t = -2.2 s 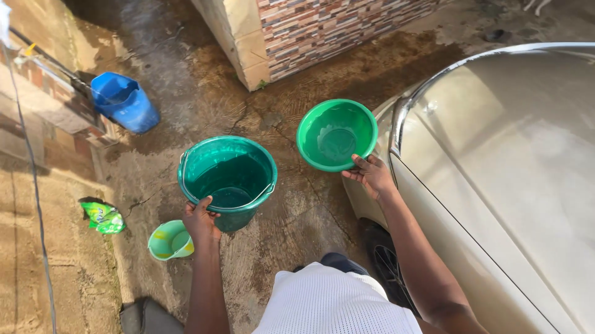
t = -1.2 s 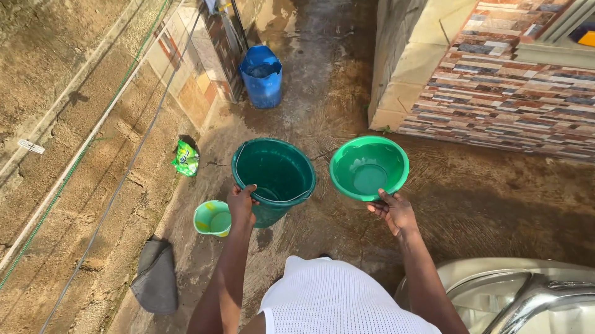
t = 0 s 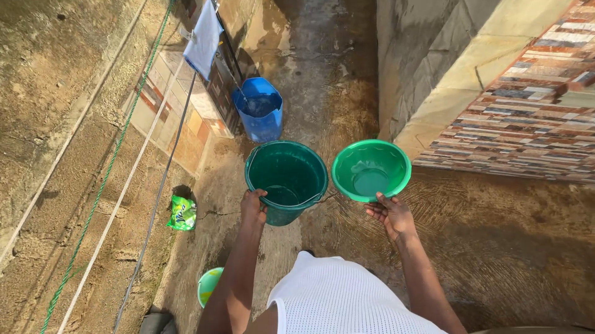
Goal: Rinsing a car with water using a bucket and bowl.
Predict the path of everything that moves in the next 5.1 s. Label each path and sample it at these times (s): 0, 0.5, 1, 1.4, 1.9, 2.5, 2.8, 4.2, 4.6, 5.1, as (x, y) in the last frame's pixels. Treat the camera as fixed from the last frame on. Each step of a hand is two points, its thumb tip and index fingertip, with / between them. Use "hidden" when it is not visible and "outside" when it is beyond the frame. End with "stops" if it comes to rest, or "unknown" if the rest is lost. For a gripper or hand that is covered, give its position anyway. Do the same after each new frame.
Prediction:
dark green bucket with wire handle: (285, 180) (276, 155) (277, 110) (279, 90) (272, 67) (265, 46) (265, 44) (292, 86) (292, 115) (286, 132)
green plastic bowl: (371, 172) (353, 144) (347, 84) (348, 57) (336, 27) outside outside (258, 59) (248, 84) (250, 99)
left hand: (264, 192)/(257, 191) (266, 177)/(260, 175) (269, 130)/(263, 128) (272, 110)/(269, 111) (266, 84)/(262, 85) (260, 62)/(257, 62) (257, 59)/(256, 62) (311, 82)/(311, 83) (307, 105)/(309, 106) (299, 122)/(301, 125)
right hand: (380, 194)/(376, 198) (364, 161)/(360, 166) (360, 97)/(358, 102) (362, 66)/(360, 75) (349, 38)/(349, 43) outside/(313, 0) outside (262, 49)/(254, 50) (252, 79)/(237, 76) (252, 93)/(240, 91)

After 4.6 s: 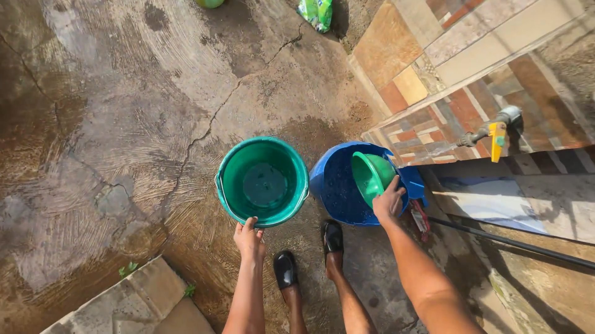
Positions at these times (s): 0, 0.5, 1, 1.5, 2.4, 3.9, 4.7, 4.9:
dark green bucket with wire handle: (262, 182) (276, 177) (283, 186) (280, 192) (271, 197) (276, 188) stops
green plastic bowl: (375, 180) (362, 177) (353, 179) (361, 179) (330, 181) (295, 197) (358, 172) (348, 177)
left hand: (254, 217)/(249, 216) (270, 204)/(266, 203) (274, 211)/(271, 208) (269, 217)/(267, 215) (281, 216)/(272, 210) (289, 217)/(289, 215) stops
right hand: (377, 194)/(400, 174) (368, 188)/(384, 172) (361, 197)/(360, 193) (366, 202)/(369, 200) (347, 203)/(348, 194) (323, 203)/(329, 194) (373, 171)/(382, 158) (361, 173)/(365, 159)

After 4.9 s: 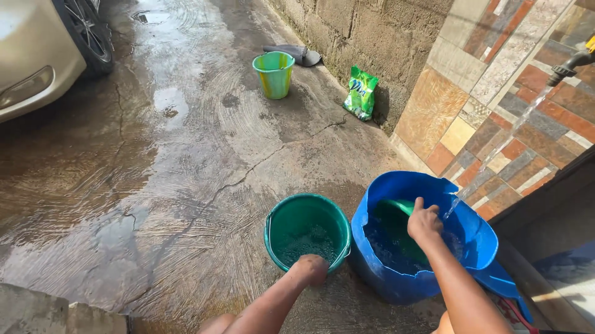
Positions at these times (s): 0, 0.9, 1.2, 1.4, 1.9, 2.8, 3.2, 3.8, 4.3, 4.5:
green plastic bowl: (400, 225) (403, 221) (413, 208) (417, 195) (371, 169) (340, 144) (365, 145) (421, 210) (411, 227) (393, 233)
left hand: (315, 279)/(317, 277) (326, 277)/(327, 273) (325, 272)/(328, 267) (324, 272)/(328, 266) (298, 210)/(291, 205) (276, 218)/(267, 209) (270, 219)/(268, 212) (278, 193)/(281, 188) (282, 205)/(279, 191) (280, 211)/(277, 195)
right hand: (417, 218)/(421, 199) (431, 230)/(434, 229) (442, 224)/(443, 221) (449, 216)/(452, 213) (397, 190)/(400, 180) (372, 169)/(383, 144) (395, 181)/(411, 152) (442, 220)/(458, 201) (426, 215)/(436, 200) (412, 233)/(425, 208)

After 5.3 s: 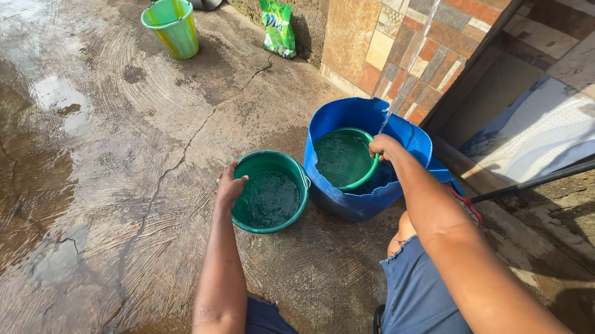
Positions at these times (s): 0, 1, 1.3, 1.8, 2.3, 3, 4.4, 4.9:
green plastic bowl: (343, 160) (371, 125) (370, 115) (339, 120) (327, 109) (300, 104) (366, 158) (361, 171)
left hand: (248, 177)/(235, 160) (248, 169)/(236, 166) (210, 156)/(222, 175) (205, 169)/(211, 177) (223, 170)/(229, 180) (228, 175)/(232, 188) (248, 178)/(239, 172) (258, 190)/(248, 182)
right hand: (372, 154)/(370, 151) (394, 147)/(394, 146) (392, 138)/(397, 133) (367, 140)/(374, 127) (351, 137)/(365, 119) (333, 142)/(354, 107) (379, 141)/(383, 125) (378, 158)/(375, 156)

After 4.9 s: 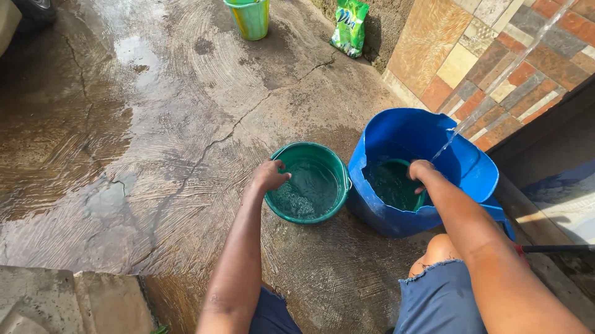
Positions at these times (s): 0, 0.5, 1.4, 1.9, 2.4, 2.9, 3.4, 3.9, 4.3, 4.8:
green plastic bowl: (395, 185) (397, 176) (413, 134) (374, 119) (357, 100) (380, 114) (426, 149) (418, 165) (396, 176) (396, 160)
left hand: (290, 177)/(283, 168) (292, 174)/(285, 165) (283, 165)/(279, 158) (281, 164)/(282, 156) (282, 166)/(285, 158) (285, 167)/(278, 157) (282, 157)/(282, 156) (273, 166)/(279, 157) (270, 170)/(275, 161) (259, 173)/(261, 164)
right hand: (416, 176)/(414, 173) (423, 173)/(423, 170) (449, 154)/(450, 147) (403, 136)/(412, 120) (391, 125)/(408, 93) (413, 153)/(429, 120) (457, 162)/(475, 141) (435, 155)/(443, 141) (420, 175)/(420, 176) (419, 164)/(420, 165)

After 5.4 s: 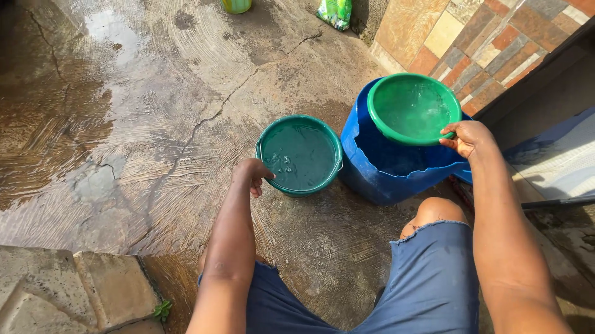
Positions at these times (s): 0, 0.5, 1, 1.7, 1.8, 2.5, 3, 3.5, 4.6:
green plastic bowl: (414, 109) (417, 91) (418, 74) (378, 81) (375, 81) (369, 70) (415, 113) (404, 136) (381, 164)
left hand: (275, 177)/(258, 186) (279, 128)/(286, 129) (302, 110)/(296, 120) (271, 138)/(275, 143) (265, 141)/(271, 148) (269, 144)/(274, 146) (279, 139)/(267, 132) (318, 130)/(313, 120) (283, 161)/(278, 147)
right hand: (442, 129)/(443, 127) (436, 117)/(436, 115) (449, 97)/(449, 96) (416, 92)/(415, 88) (410, 93)/(410, 85) (409, 86)/(411, 83) (448, 129)/(448, 129) (430, 131)/(431, 124) (401, 147)/(401, 152)

